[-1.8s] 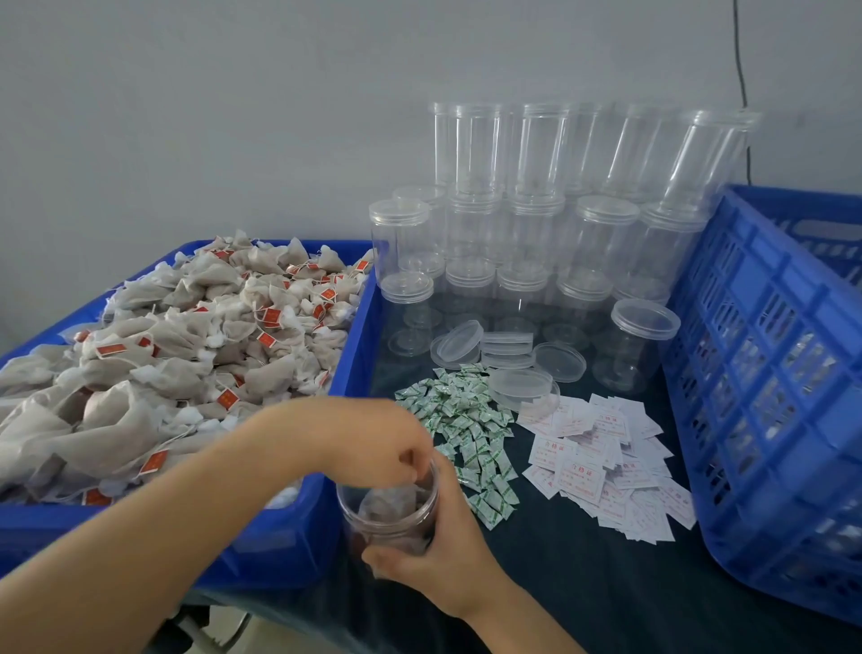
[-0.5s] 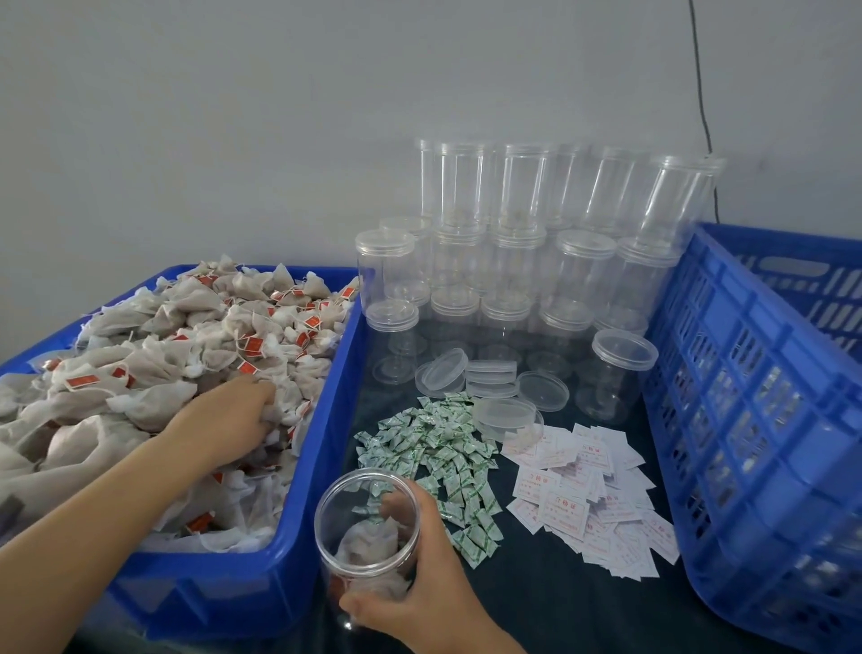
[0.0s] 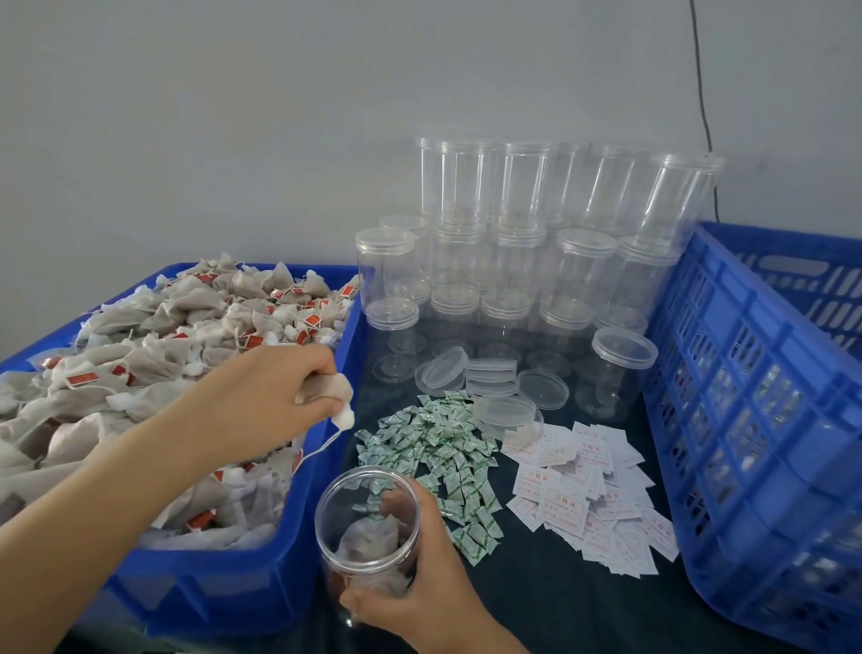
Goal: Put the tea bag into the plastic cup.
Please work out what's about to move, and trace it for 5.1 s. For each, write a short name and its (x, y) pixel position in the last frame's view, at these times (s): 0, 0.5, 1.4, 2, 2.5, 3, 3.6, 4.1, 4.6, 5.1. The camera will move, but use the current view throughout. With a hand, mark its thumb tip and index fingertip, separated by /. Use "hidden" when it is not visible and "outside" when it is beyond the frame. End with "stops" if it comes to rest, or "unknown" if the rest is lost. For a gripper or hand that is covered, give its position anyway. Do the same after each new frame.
white tea bag with red tag: (326, 395) (365, 477) hidden hidden hidden (372, 539) stops
white tea bag with red tag: (148, 399) (148, 399) (148, 399) (148, 399) (148, 399) (148, 399) (176, 395) (182, 397) (191, 381) (314, 420)
left hand: (340, 391)/(315, 395) (387, 473)/(372, 460) (389, 536)/(383, 545) (404, 530)/(405, 520) (408, 530)/(414, 513) (397, 490)/(404, 492) (172, 404)/(167, 398) (169, 402)/(172, 390) (195, 377)/(177, 385) (334, 421)/(309, 421)
right hand: (335, 604)/(376, 478) (342, 603)/(374, 483) (336, 600)/(382, 466) (341, 601)/(378, 471) (338, 598)/(382, 471) (343, 601)/(378, 479) (350, 601)/(375, 499) (345, 606)/(373, 492) stops

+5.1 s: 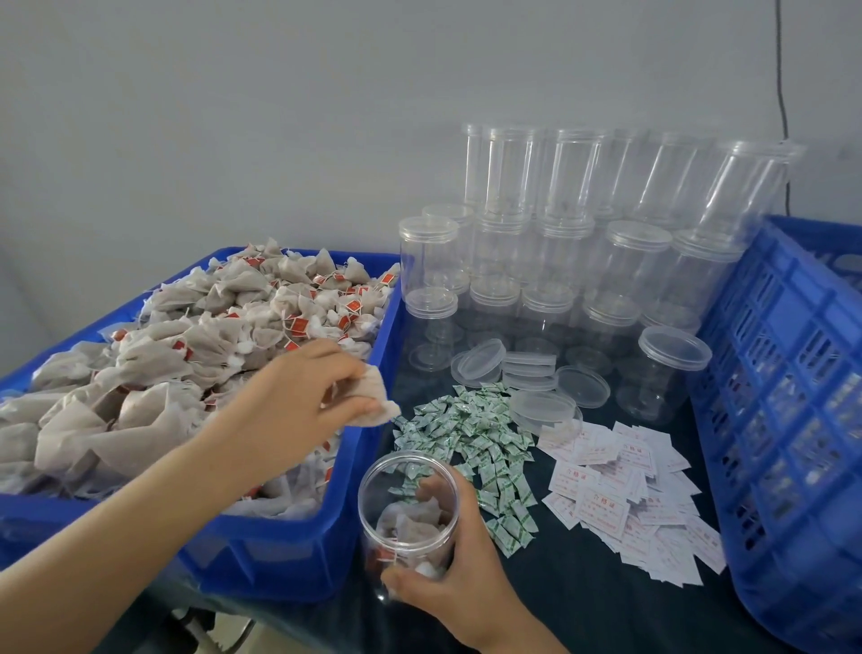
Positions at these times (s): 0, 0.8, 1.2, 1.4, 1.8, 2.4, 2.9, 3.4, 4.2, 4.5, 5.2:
clear plastic cup with tea bags: (408, 525) (411, 531) (415, 532) (416, 534) (415, 541) (415, 541) (408, 526) stops
white tea bag with red tag: (366, 401) (432, 470) (421, 517) (423, 522) (420, 523) (418, 525) (415, 526) stops
white tea bag with red tag: hidden hidden hidden hidden hidden hidden hidden hidden hidden (323, 356) (417, 430)
left hand: (379, 404)/(354, 402) (430, 468)/(437, 440) (426, 485)/(435, 488) (419, 490)/(423, 504) (424, 514)/(426, 527) (433, 518)/(428, 526) (408, 388)/(419, 393) (327, 371)/(316, 377) (334, 374)/(320, 374) (338, 357)/(326, 352) (416, 428)/(430, 421)

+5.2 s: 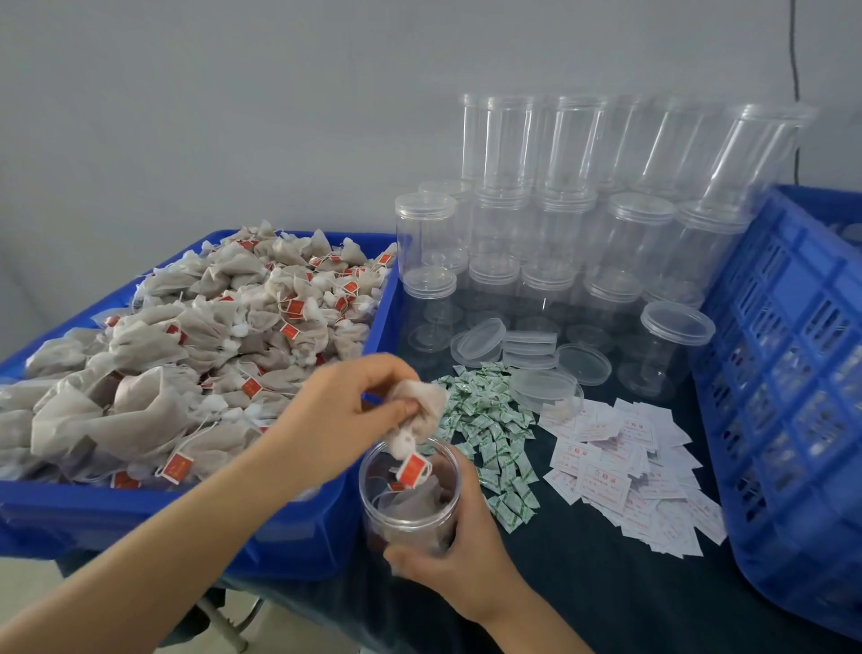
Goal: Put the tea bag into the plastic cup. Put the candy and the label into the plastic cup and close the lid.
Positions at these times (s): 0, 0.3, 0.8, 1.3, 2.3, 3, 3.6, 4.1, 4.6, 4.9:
clear plastic cup with tea bags: (409, 502) (412, 508) (415, 509) (418, 512) (423, 492) (411, 508) (426, 514) (507, 518) (517, 536) (517, 535)
white tea bag with red tag: (416, 409) (422, 457) (425, 491) (427, 503) (434, 502) (422, 506) (436, 514) (517, 514) (521, 513) (524, 512)
small green and white candy packet: hidden hidden hidden hidden hidden hidden hidden (504, 395) (544, 512) (531, 518)
left hand: (415, 407)/(430, 400) (413, 452)/(434, 446) (411, 478)/(429, 477) (441, 490)/(451, 492) (477, 561)/(426, 530) (459, 415)/(455, 413) (442, 443)/(442, 445) (507, 416)/(511, 388) (540, 515)/(545, 501) (530, 493)/(535, 500)
right hand: (379, 559)/(419, 444) (389, 544)/(420, 440) (382, 544)/(423, 447) (392, 545)/(420, 444) (382, 539)/(425, 439) (382, 558)/(422, 445) (398, 562)/(438, 447) (480, 575)/(516, 462) (491, 555)/(522, 454) (489, 557)/(522, 457)

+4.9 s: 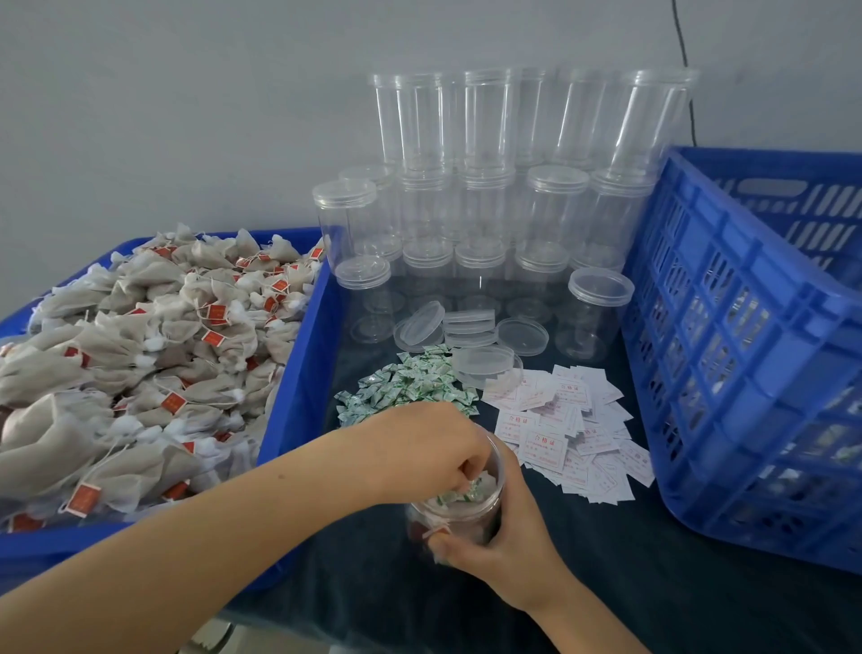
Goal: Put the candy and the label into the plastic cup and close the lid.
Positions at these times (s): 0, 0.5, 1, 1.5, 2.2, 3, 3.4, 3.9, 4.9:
small green and white candy packet: (469, 491) (460, 498) (470, 511) stops
white paper label with red print: hidden hidden hidden (523, 420) (520, 418) (528, 419) (526, 417) (518, 370) (479, 468)
left hand: (465, 467)/(472, 473) (505, 445)/(491, 449) (524, 413)/(520, 385) (513, 439)/(513, 416) (510, 398)/(510, 405) (517, 408)/(506, 403) (515, 398)/(523, 398) (516, 360)/(514, 363) (482, 447)/(477, 447)
right hand: (431, 536)/(454, 434) (430, 541)/(462, 433) (445, 546)/(475, 438) (439, 549)/(475, 434) (437, 555)/(473, 436) (437, 553)/(474, 433) (437, 556)/(474, 434) (437, 557)/(473, 437) (439, 554)/(467, 443)

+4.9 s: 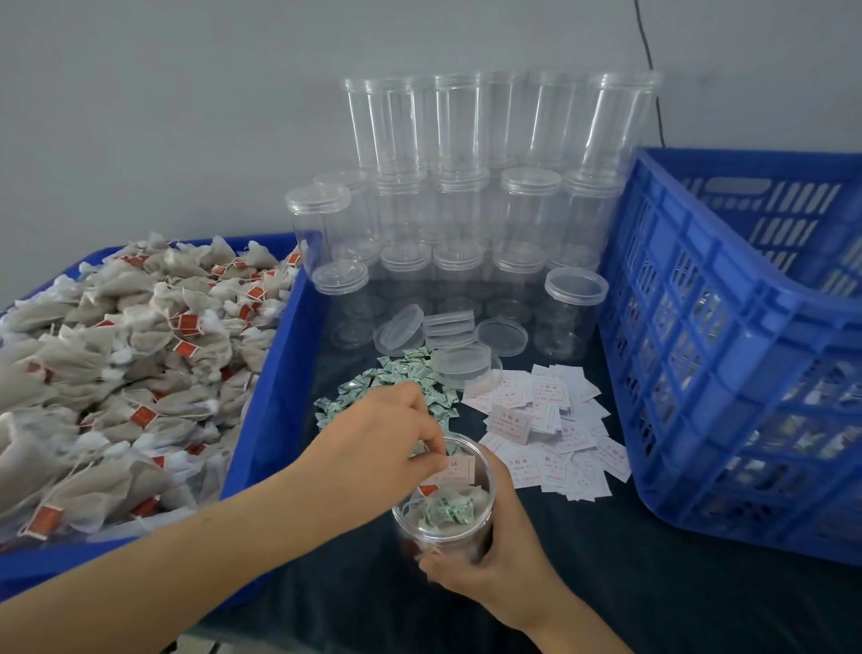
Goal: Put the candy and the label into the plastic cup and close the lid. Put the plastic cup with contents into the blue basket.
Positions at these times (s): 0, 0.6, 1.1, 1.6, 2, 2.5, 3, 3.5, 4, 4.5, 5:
clear plastic cup with tea bags: (444, 507) (445, 506) (442, 502) (434, 515) (466, 442) (683, 129) (759, 176) (720, 235) hidden hidden hidden
small green and white candy packet: (448, 512) (449, 510) (448, 506) (443, 509) (547, 354) (713, 107) hidden hidden hidden hidden hidden
white paper label with red print: (454, 471) (437, 483) (425, 488) hidden hidden hidden hidden hidden hidden hidden hidden
left hand: (456, 450)/(452, 450) (453, 433)/(442, 443) (423, 415)/(442, 422) (419, 516)/(431, 481) (500, 512)/(451, 392) (615, 351)/(565, 295) (595, 345)/(576, 312) (535, 322)/(539, 299) (567, 319)/(573, 296) (543, 337)/(551, 319) (538, 341)/(547, 323)
right hand: (417, 559)/(443, 447) (418, 561)/(449, 447) (420, 577)/(478, 426) (408, 550)/(388, 416) (447, 463)/(417, 374) (708, 59)/(667, 37) (740, 179)/(774, 123) (704, 232)/(742, 191) (689, 276)/(692, 282) (681, 274)/(663, 276) (730, 71)/(732, 90)

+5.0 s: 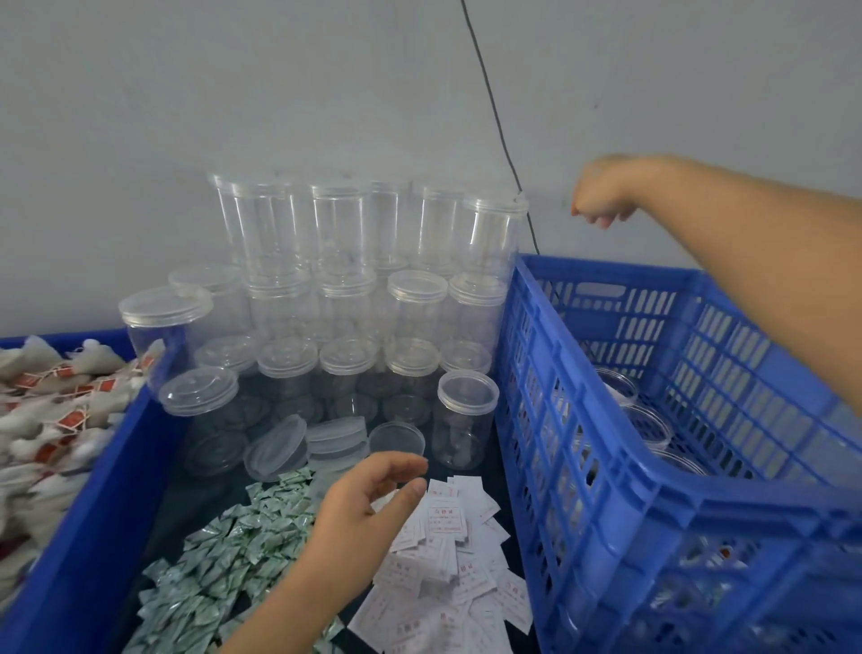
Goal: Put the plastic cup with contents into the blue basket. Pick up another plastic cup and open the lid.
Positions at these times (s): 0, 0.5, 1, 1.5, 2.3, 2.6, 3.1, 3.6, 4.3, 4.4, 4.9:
empty clear plastic cup: (489, 239) (488, 240) (463, 219) (327, 493) (332, 604) outside (340, 620) outside (315, 598) (320, 594) (301, 626)
clear round plastic lid: (496, 202) (497, 209) (476, 162) (358, 453) (372, 573) (380, 649) (388, 611) (347, 631) (364, 575) (367, 574) (352, 531)
left hand: (420, 485)/(429, 465) (370, 484)/(379, 469) (363, 458)/(367, 440) (378, 564)/(287, 428) outside/(333, 527) outside/(349, 587) outside/(333, 565) outside/(335, 593) outside/(309, 547) outside/(307, 553) outside/(287, 543)
right hand: (580, 208)/(585, 223) (449, 207)/(502, 199) (424, 151)/(475, 137) (296, 394)/(306, 458) (339, 546)/(345, 541) outside/(321, 589) (354, 584)/(361, 583) outside/(267, 610) (320, 517)/(333, 521) (315, 531)/(332, 545) (333, 564)/(319, 464)

